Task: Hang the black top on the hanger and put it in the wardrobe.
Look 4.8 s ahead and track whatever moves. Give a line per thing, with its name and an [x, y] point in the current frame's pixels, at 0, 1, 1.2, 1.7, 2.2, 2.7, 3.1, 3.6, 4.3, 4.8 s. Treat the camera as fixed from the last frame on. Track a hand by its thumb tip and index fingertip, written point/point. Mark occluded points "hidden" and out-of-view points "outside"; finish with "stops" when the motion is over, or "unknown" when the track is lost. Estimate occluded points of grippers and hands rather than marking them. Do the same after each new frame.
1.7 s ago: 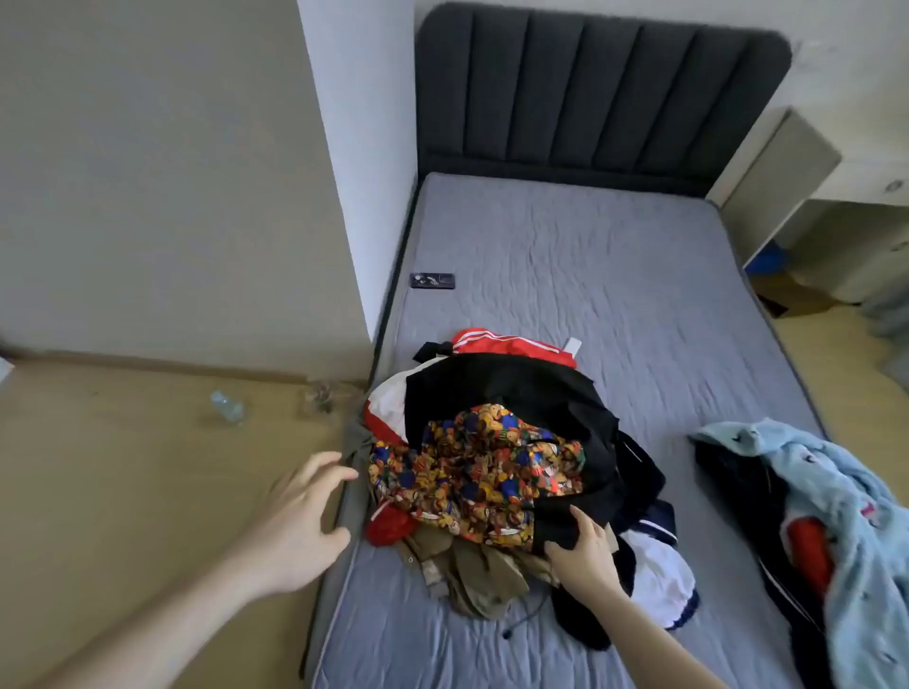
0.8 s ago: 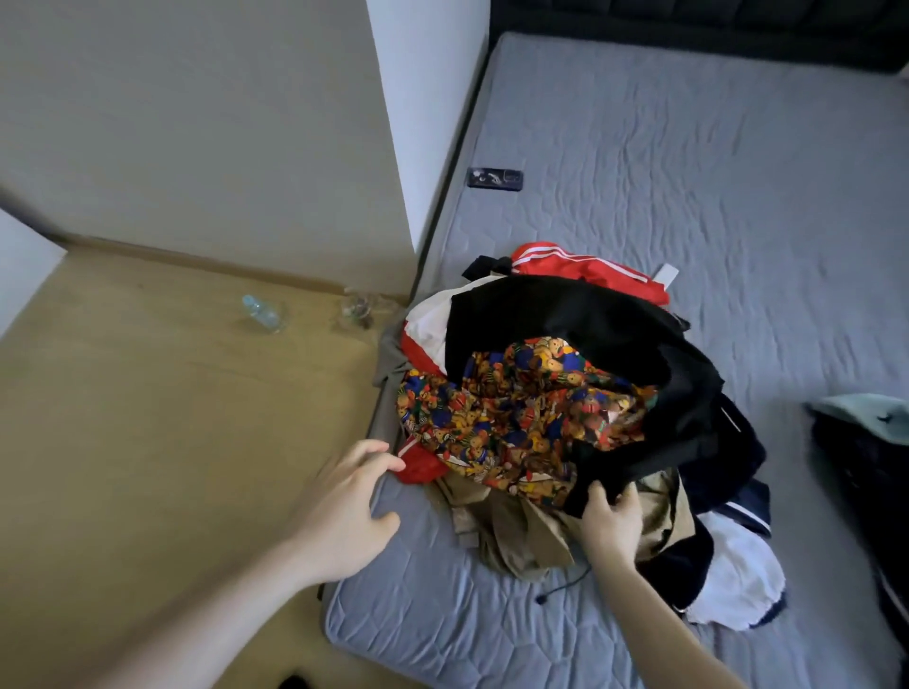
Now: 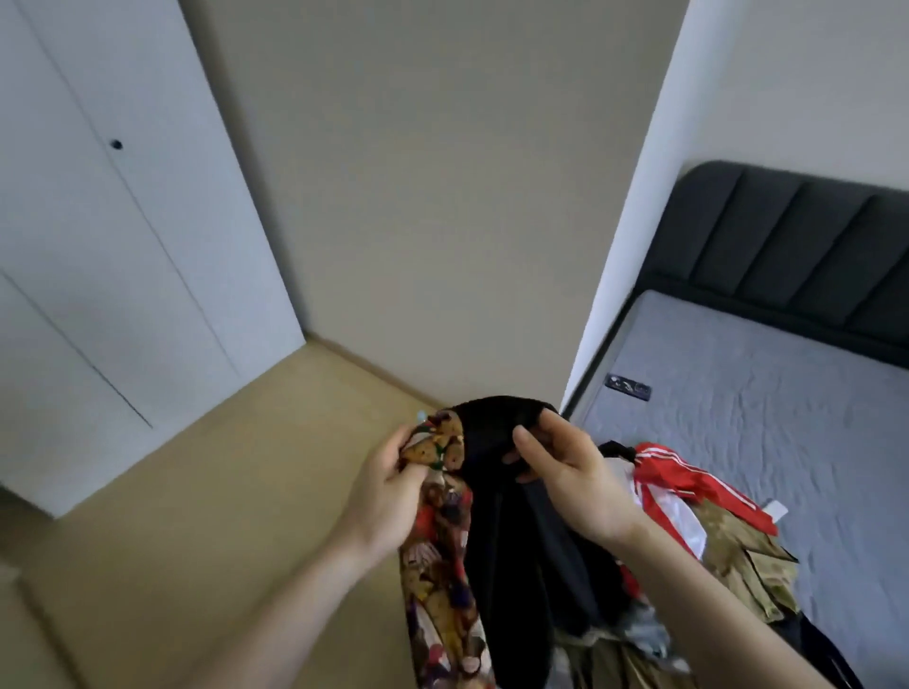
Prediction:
black top with patterned sleeve: [497, 540] [105, 396] [133, 342] [146, 270] [109, 230] [60, 216] [40, 206] [65, 224] [31, 281] [51, 290]
white wardrobe door: [57, 405] [57, 405] [57, 405] [57, 405] [57, 405] [57, 405] outside outside outside outside
white wardrobe door: [92, 249] [92, 249] [92, 249] [92, 249] [92, 249] [92, 249] [92, 249] [92, 249] outside outside
left hand: [426, 460]/[455, 436] outside outside outside outside outside outside outside outside outside
right hand: [514, 430]/[505, 436] [223, 321]/[204, 313] [173, 237]/[153, 225] [77, 161]/[65, 152] [37, 144]/[21, 131] [17, 150]/outside [12, 163]/outside outside outside outside

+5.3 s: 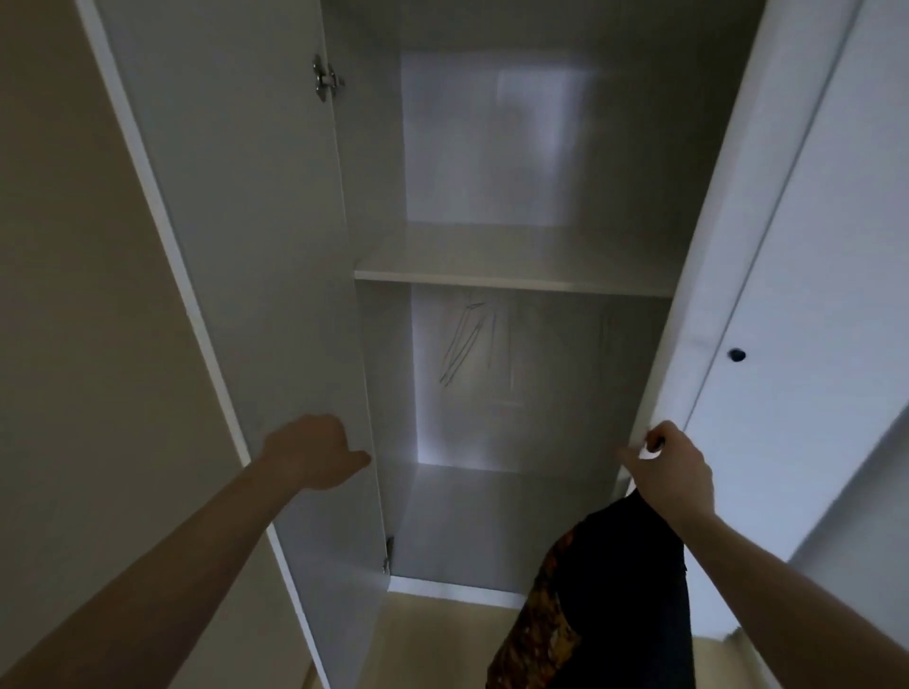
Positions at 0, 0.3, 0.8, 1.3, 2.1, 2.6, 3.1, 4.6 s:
black top with patterned sleeve: [611, 604] [699, 645] outside outside [477, 622] [485, 587] [540, 586] [528, 413]
white wardrobe door: [717, 313] [761, 341] [817, 354] [747, 392] stops
left hand: [369, 452]/[332, 457] [543, 474]/[525, 455] [711, 523]/[686, 499] [705, 624]/[688, 553] [510, 463]/[518, 483] [410, 517]/[435, 484] [434, 522]/[418, 524] [486, 363]/[494, 372]
right hand: [617, 441]/[647, 449] [706, 475]/[731, 484] [839, 541]/[883, 531] [769, 534]/[778, 504] [530, 640]/[531, 655] [570, 453]/[568, 481] [563, 443]/[567, 472] [625, 384]/[628, 386]

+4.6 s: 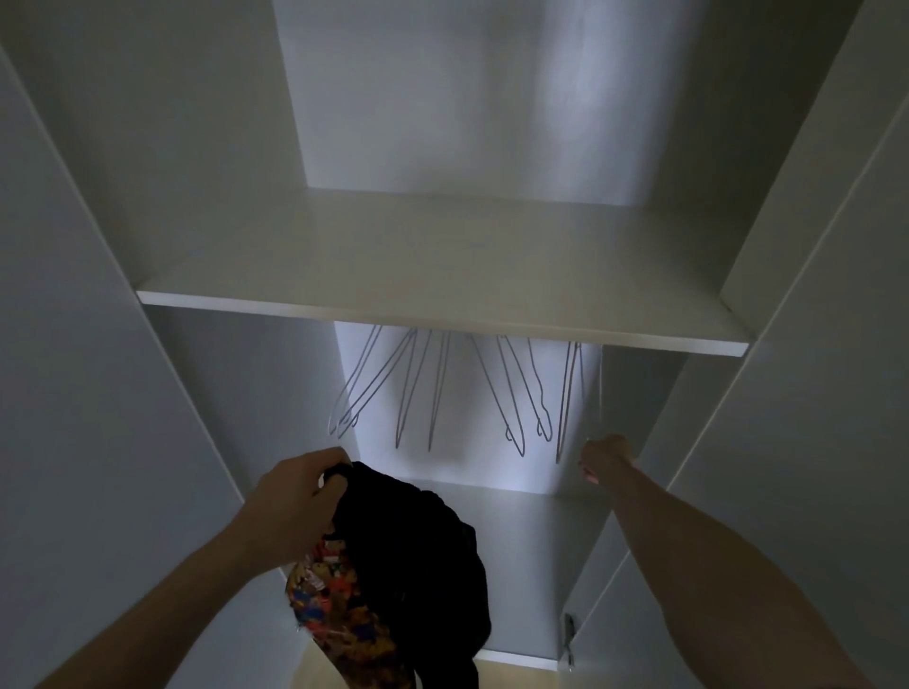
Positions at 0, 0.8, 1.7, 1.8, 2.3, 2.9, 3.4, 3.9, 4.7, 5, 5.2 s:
black top with patterned sleeve: [398, 575] [369, 637] outside outside outside outside outside outside outside outside outside
white wire hanger: [598, 398] [612, 430] outside outside outside outside outside outside outside outside outside
left hand: [337, 472]/[347, 493] [345, 522]/[318, 549] [216, 623]/[255, 616] [213, 623]/[255, 608] [191, 595]/[235, 577] [170, 566]/[192, 605] [173, 589]/[226, 580] [171, 632]/[158, 651] [117, 585]/[126, 612] [137, 618]/[162, 651] outside
right hand: [590, 451]/[596, 448] [605, 486]/[589, 487] outside outside outside outside outside outside outside outside outside

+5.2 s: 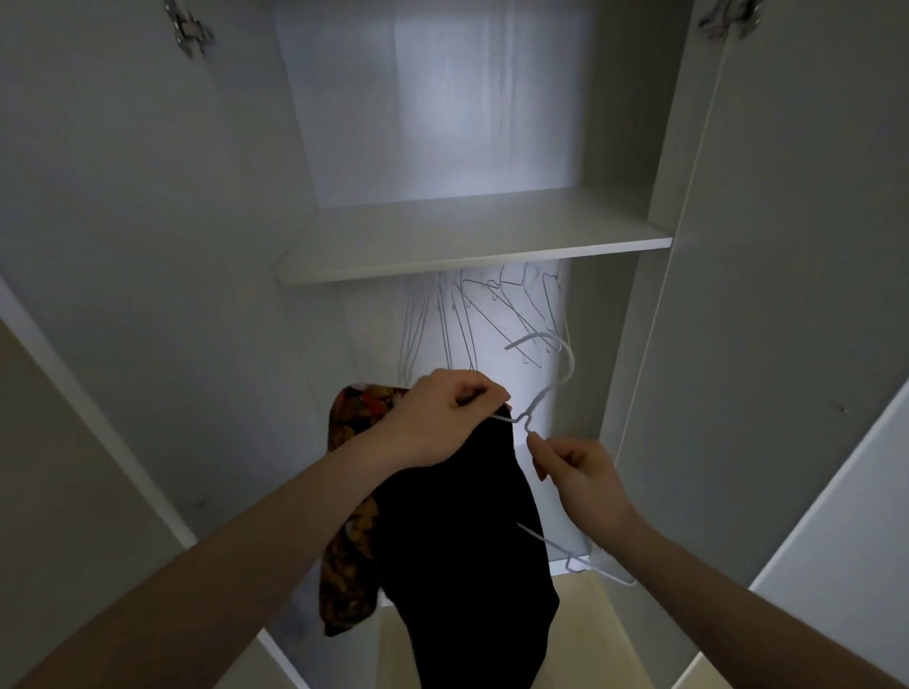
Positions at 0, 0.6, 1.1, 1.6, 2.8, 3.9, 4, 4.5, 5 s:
black top with patterned sleeve: [454, 540] [442, 512] [457, 496] [472, 490] [498, 491] [501, 491] [502, 499] [529, 491] [606, 491]
white wire hanger: [525, 462] [514, 398] [520, 347] [483, 340] [481, 348] [498, 345] [502, 340] [518, 368] [619, 393]
left hand: [503, 389]/[513, 400] [446, 362]/[448, 377] [436, 311]/[442, 326] [404, 337]/[410, 357] [422, 368]/[417, 394] [442, 374]/[437, 397] [444, 371]/[436, 396] [465, 364]/[454, 388] [558, 378]/[563, 374]
right hand: [529, 433]/[548, 483] [565, 421]/[564, 409] [495, 486]/[505, 510] [640, 429]/[640, 431] [563, 418]/[536, 394] [534, 349]/[514, 352] [504, 367]/[488, 363] [592, 392]/[598, 423] [667, 430]/[662, 452]

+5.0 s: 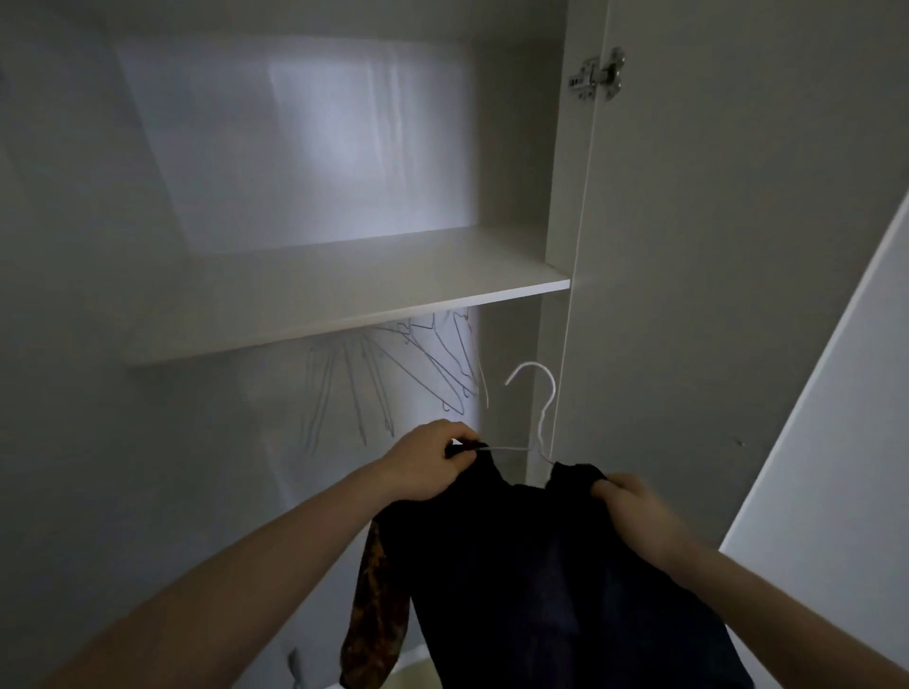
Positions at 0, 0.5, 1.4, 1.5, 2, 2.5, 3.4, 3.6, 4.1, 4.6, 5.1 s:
black top with patterned sleeve: [540, 575] [586, 510] [446, 499] [426, 506] [379, 565] [338, 573] [256, 632] [256, 644] [251, 616] [271, 582] [285, 527]
white wire hanger: [540, 457] [543, 413] [425, 413] [407, 424] [344, 468] [287, 458] [224, 486] [213, 496] [180, 485] [225, 446] [244, 404]
left hand: [475, 448]/[481, 441] [479, 417]/[484, 404] [417, 433]/[400, 412] [396, 448]/[385, 427] [286, 507]/[290, 480] [365, 547]/[338, 556] [201, 625]/[216, 628] [186, 630]/[197, 645] [180, 565]/[207, 595] [239, 494]/[249, 519] [255, 448]/[261, 462]
right hand: [592, 493]/[590, 519] [593, 449]/[611, 457] [438, 453]/[434, 471] [420, 466]/[414, 482] [360, 500]/[374, 523] [301, 504]/[296, 517] [258, 454]/[265, 463] [266, 456]/[263, 464] [204, 536]/[215, 525] [236, 517]/[249, 492] [352, 419]/[351, 389]

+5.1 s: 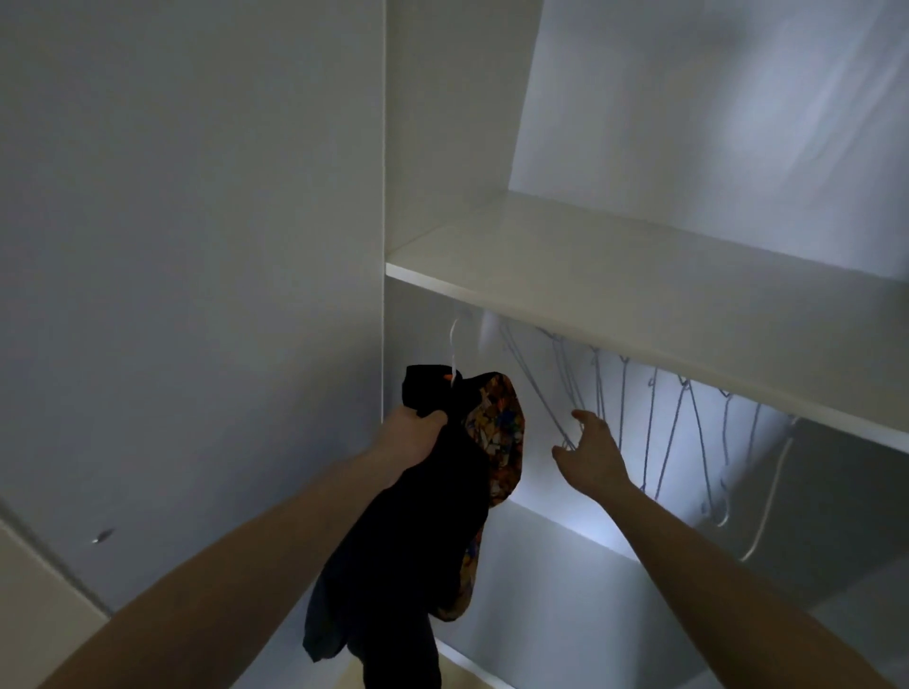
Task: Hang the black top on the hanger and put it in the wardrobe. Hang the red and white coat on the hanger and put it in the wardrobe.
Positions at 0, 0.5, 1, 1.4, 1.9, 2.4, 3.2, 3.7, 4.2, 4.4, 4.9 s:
black top with patterned sleeve: [419, 519] [439, 454] [463, 436] [460, 442] [462, 441] [480, 422] [478, 426] [486, 435] [486, 435] [486, 435] hidden
white wire hanger: [454, 372] [475, 335] hidden hidden hidden [491, 343] [490, 352] [490, 352] hidden hidden hidden
white wire hanger: [540, 391] [551, 387] [556, 391] [544, 393] [532, 397] [518, 396] [514, 478] [523, 591] outside outside hidden
left hand: [443, 416]/[440, 434] [463, 367]/[454, 383] [491, 332]/[483, 349] [496, 342]/[485, 355] [498, 342]/[481, 353] [467, 379]/[461, 389] [464, 415]/[445, 403] [458, 544]/[466, 513] outside outside unknown
right hand: [552, 449]/[574, 412] [562, 428]/[584, 404] [558, 419]/[578, 412] [532, 414]/[545, 422] [528, 403]/[518, 416] [532, 403]/[523, 423] [520, 520]/[510, 540] outside outside outside unknown

